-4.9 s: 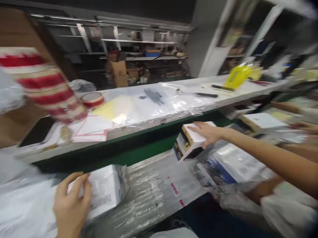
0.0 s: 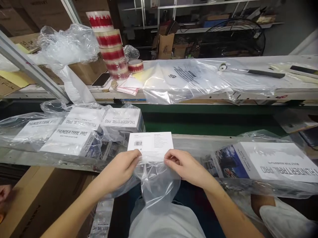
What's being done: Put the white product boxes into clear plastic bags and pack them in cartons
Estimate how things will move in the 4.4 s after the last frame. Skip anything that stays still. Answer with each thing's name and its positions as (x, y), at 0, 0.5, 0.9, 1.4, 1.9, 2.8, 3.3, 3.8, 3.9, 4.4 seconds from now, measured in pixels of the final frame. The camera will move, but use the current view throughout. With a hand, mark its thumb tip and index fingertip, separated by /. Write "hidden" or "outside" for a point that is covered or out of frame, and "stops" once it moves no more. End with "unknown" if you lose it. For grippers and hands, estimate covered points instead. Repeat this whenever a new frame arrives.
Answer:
clear plastic bag: (154, 185) (136, 196) (130, 180) (134, 170) (141, 178) outside outside (144, 230) (143, 233) (161, 229)
left hand: (140, 158)/(140, 165) (138, 161)/(142, 162) (133, 135)/(135, 139) (123, 140)/(125, 137) (127, 149)/(134, 143) unknown
right hand: (166, 161)/(166, 165) (172, 152)/(170, 150) (169, 145)/(168, 132) (172, 125)/(173, 123) (147, 158)/(180, 131) (162, 182)/(165, 178) (158, 213)/(150, 190) (176, 185)/(171, 196) (167, 192)/(165, 198) (148, 209)/(152, 197)

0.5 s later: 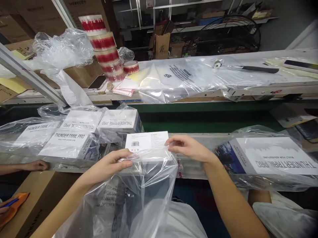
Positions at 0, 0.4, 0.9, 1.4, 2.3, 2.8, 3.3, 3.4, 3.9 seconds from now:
clear plastic bag: (132, 195) (126, 180) (129, 170) (137, 177) outside outside (141, 229) (140, 232) (158, 226)
left hand: (134, 161)/(138, 161) (128, 136)/(130, 139) (118, 141)/(120, 138) (122, 150)/(130, 144) unknown
right hand: (167, 151)/(165, 149) (162, 144)/(163, 131) (165, 124)/(167, 123) (138, 158)/(172, 130) (156, 180)/(160, 177) (153, 211)/(146, 189) (173, 183)/(169, 194) (165, 190)/(164, 196) (146, 208)/(149, 196)

